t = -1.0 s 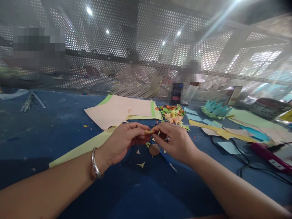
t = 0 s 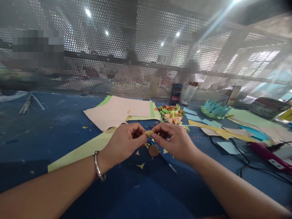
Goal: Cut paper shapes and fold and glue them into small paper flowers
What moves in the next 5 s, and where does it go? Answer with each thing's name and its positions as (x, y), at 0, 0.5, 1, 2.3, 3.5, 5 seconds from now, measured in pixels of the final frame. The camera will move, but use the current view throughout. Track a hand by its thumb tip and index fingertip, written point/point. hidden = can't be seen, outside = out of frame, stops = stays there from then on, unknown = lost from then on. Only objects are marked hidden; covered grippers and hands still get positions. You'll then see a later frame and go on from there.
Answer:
left hand: (149, 135)/(147, 139) (151, 137)/(149, 139) (151, 128)/(154, 127) (148, 129)/(150, 126) (151, 132)/(154, 129) (152, 136)/(152, 126)

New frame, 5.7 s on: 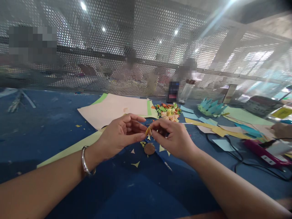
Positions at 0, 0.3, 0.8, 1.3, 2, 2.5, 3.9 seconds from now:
small folded yellow paper piece: (149, 131) (149, 131) (149, 132) (146, 132) (142, 136) (145, 134) (135, 122)
dark blue hot glue gun: hidden hidden hidden hidden (169, 124) hidden (178, 109)
left hand: (148, 136)/(145, 122) (148, 135)/(145, 122) (147, 136)/(146, 124) (145, 133)/(146, 125) (144, 131)/(145, 125) (143, 132)/(142, 128) (135, 122)/(132, 121)
right hand: (153, 132)/(150, 133) (153, 133)/(151, 134) (154, 133)/(151, 134) (153, 134)/(150, 136) (150, 139)/(147, 141) (156, 132)/(154, 134) (177, 114)/(186, 118)

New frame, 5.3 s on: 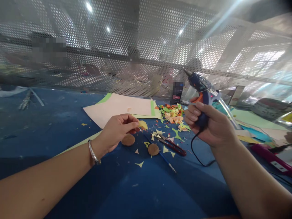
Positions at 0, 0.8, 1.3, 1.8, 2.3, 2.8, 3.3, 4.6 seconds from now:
dark blue hot glue gun: (201, 90) (168, 118) (167, 119) (167, 119) (166, 119) (166, 120) (167, 119) (163, 124)
right hand: (195, 104)/(198, 107) (165, 127)/(173, 134) (165, 128)/(176, 136) (165, 128)/(175, 136) (165, 128)/(177, 135) (166, 129)/(177, 134) (166, 128)/(176, 133) (163, 124)/(166, 129)

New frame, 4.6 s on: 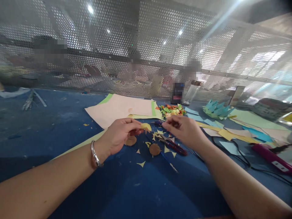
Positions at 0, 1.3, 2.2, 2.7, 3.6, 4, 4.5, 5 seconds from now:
small folded yellow paper piece: (146, 127) (152, 133) (150, 128) (150, 128) (151, 129) (151, 129) (152, 130) (154, 131)
dark blue hot glue gun: (164, 124) hidden hidden (172, 122) stops
left hand: (143, 124)/(143, 126) (154, 134)/(153, 136) (153, 129)/(148, 129) (153, 128)/(149, 131) (154, 131)/(153, 124) (155, 132)/(155, 129) (154, 131)/(152, 131) (155, 132)/(152, 133)
right hand: (163, 124)/(167, 128) (158, 135)/(157, 138) (153, 135)/(154, 137) (152, 137)/(153, 137) (154, 136)/(154, 136) (154, 136)/(155, 135) (154, 136)/(155, 135) (158, 135)/(156, 135)

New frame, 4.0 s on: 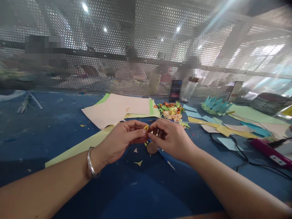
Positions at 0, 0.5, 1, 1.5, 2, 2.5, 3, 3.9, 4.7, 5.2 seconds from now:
small folded yellow paper piece: (146, 128) (147, 129) (149, 130) (150, 130) (151, 130) (152, 130) (149, 131) (148, 132) (149, 135) (147, 138)
left hand: (149, 131)/(150, 128) (149, 130)/(147, 130) (150, 131)/(148, 132) (151, 133)/(153, 128) (151, 133)/(155, 127) (150, 135)/(155, 128) (150, 134)/(154, 130) (148, 133)/(150, 132) (149, 135)/(149, 132) (148, 135)/(148, 136)
right hand: (150, 135)/(151, 134) (150, 135)/(150, 134) (154, 134)/(152, 134) (154, 134)/(152, 134) (155, 133)/(154, 133) (156, 133)/(154, 133) (154, 134)/(153, 135) (153, 135)/(151, 135) (155, 135)/(149, 136) (154, 139)/(150, 140)

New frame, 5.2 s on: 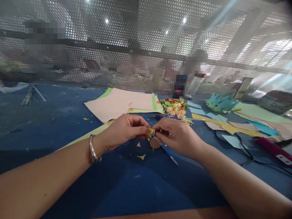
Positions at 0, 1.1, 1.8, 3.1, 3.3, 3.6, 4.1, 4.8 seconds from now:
small folded yellow paper piece: (151, 132) (151, 128) (151, 126) (153, 125) (153, 125) (153, 124) (151, 124) (150, 131)
left hand: (153, 129)/(152, 130) (153, 131)/(154, 128) (151, 124)/(148, 120) (148, 129)/(152, 128) (149, 131)/(152, 129) (150, 129)/(151, 128) (152, 126)/(150, 124) (150, 130)/(150, 130)
right hand: (158, 133)/(154, 135) (157, 132)/(156, 134) (157, 130)/(157, 133) (159, 127)/(158, 131) (159, 128)/(158, 130) (159, 127)/(157, 130) (158, 128)/(156, 131) (156, 133)/(153, 135)

